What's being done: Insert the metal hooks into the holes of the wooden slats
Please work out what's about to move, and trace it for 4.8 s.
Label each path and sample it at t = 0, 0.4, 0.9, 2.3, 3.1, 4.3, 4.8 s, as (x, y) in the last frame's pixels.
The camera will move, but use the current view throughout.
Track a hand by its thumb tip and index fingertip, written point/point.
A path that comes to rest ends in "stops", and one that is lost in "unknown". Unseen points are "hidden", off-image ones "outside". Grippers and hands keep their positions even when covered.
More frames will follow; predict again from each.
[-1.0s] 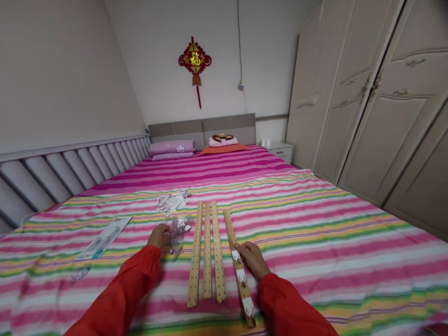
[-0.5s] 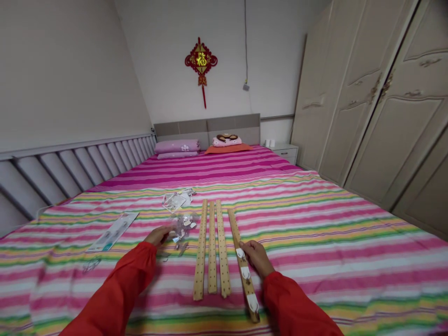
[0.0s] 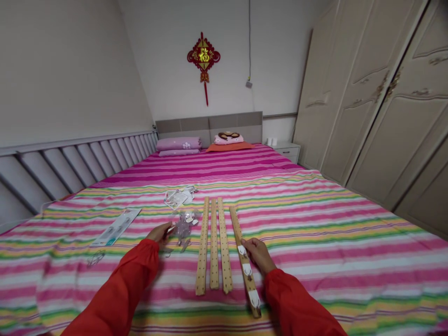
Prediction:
white hook: (186, 224) (196, 219) (236, 228) (240, 230) (239, 232) (239, 236) (238, 237)
right hand: (242, 238)/(248, 248) (245, 238)/(248, 246) (243, 235)/(244, 235) (239, 229)/(242, 229) (239, 231)/(239, 230) (238, 233)/(242, 229) (237, 233)/(238, 235)

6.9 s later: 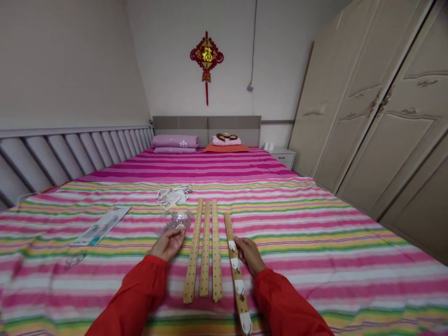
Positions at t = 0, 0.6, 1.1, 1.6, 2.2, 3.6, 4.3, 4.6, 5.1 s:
white hook: (180, 228) (224, 234) (232, 241) (230, 240) (232, 229) stops
left hand: (180, 233)/(179, 225) (224, 238)/(226, 232) (229, 245)/(233, 244) (230, 242)/(231, 231) (234, 228)/(229, 227) (226, 229)/(227, 229) (229, 232)/(230, 236) (229, 233)/(232, 236) (185, 226)/(182, 231)
right hand: (236, 235)/(238, 246) (234, 231)/(232, 233) (238, 233)/(233, 232) (233, 245)/(233, 237) (235, 228)/(236, 229) (232, 227)/(234, 231) (231, 229)/(236, 233) (231, 228)/(237, 234) (236, 225)/(237, 234)

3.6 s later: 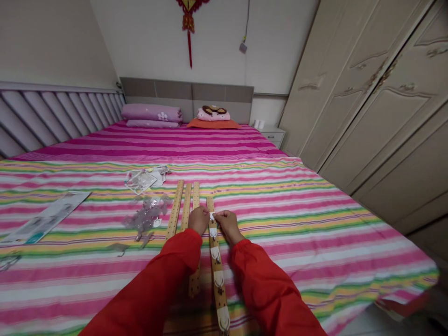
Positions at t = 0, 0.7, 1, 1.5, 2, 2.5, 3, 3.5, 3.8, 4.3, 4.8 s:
white hook: (157, 223) (157, 223) (157, 223) (163, 223) (170, 222) (177, 221) (201, 224) (207, 221) (210, 217) (211, 206) (216, 205)
left hand: (208, 215)/(209, 214) (210, 218)/(211, 222) (211, 219)/(213, 222) (157, 215)/(154, 221) (161, 213)/(156, 221) (172, 216)/(174, 214) (200, 218)/(199, 214) (205, 215)/(204, 211) (211, 212)/(208, 206) (213, 205)/(210, 198) (216, 202)/(215, 204)
right hand: (213, 213)/(216, 217) (213, 215)/(218, 219) (213, 214)/(219, 220) (218, 211)/(219, 220) (218, 211)/(218, 220) (219, 213)/(221, 221) (212, 218)/(211, 221) (216, 217)/(214, 219) (212, 217)/(213, 216) (211, 206)/(214, 206) (217, 201)/(217, 198)

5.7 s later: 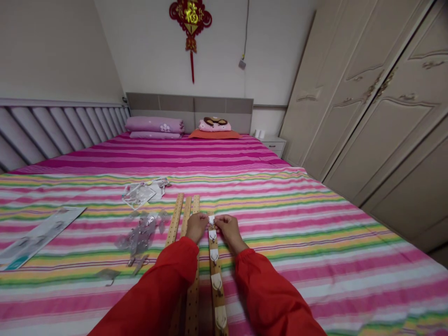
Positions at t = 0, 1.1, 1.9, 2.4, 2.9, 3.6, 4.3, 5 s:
wooden slat with white hooks: (216, 273) (216, 273) (216, 273) (216, 273) (216, 273) (218, 286) (218, 287) (298, 260)
white hook: (214, 255) (214, 255) (214, 255) (214, 255) (214, 255) (214, 255) (215, 257) (293, 249)
white hook: (213, 234) (213, 234) (213, 234) (213, 234) (213, 234) (213, 234) (212, 237) (285, 228)
white hook: (211, 219) (211, 222) (212, 223) (211, 224) (211, 224) (211, 224) (210, 225) (279, 213)
left hand: (210, 219)/(210, 220) (209, 222)/(210, 220) (212, 223)/(212, 227) (202, 228)/(204, 224) (117, 315)/(121, 301) (118, 296)/(123, 299) (125, 293)/(126, 299) (127, 292)/(128, 295)

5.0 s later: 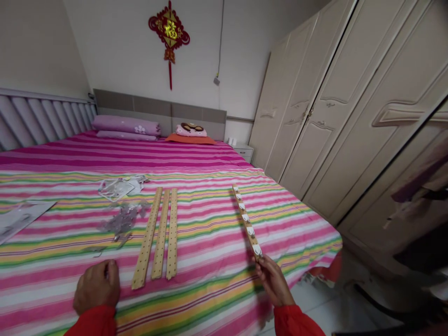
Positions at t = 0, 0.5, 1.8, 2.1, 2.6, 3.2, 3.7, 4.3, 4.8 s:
perforated wooden slat: (173, 231) (173, 231) (169, 231) (173, 236) (176, 241) stops
metal hook with clear pad: hidden hidden hidden hidden (116, 249) (140, 255) (168, 274) (182, 281) (181, 283)
left hand: (113, 262)/(113, 266) (111, 263)/(113, 266) (112, 264)/(115, 266) (110, 262)/(112, 263) (117, 250)/(119, 248) (128, 266)/(126, 264) (167, 288)/(163, 286) (176, 296)/(174, 295) (165, 283)/(171, 284)
right hand: (257, 259)/(256, 256) (260, 265)/(258, 256) (170, 265)/(180, 243) (174, 275)/(183, 248) (177, 287)/(190, 262) (178, 272)/(179, 261) (178, 282)/(179, 284) (187, 279)/(187, 290) (183, 280)/(188, 289)

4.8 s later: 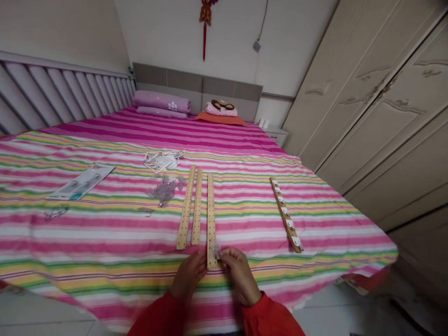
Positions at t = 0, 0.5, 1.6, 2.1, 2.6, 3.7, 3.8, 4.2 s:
perforated wooden slat: (211, 218) (211, 218) (211, 218) (215, 220) (220, 213) stops
metal hook with clear pad: (146, 212) (146, 212) (146, 212) (146, 212) (146, 212) (145, 212) (145, 212) (163, 218)
left hand: (202, 249)/(206, 251) (208, 245)/(210, 252) (213, 245)/(208, 254) (221, 243)/(219, 251) (229, 233)/(224, 242) (141, 211)/(144, 210) (141, 211)/(143, 210) (162, 218)/(160, 214)
right hand: (219, 251)/(223, 260) (218, 252)/(220, 258) (217, 249)/(222, 258) (220, 258)/(221, 260) (224, 255)/(222, 256) (231, 249)/(228, 254) (233, 247)/(229, 254) (228, 240)/(226, 244)

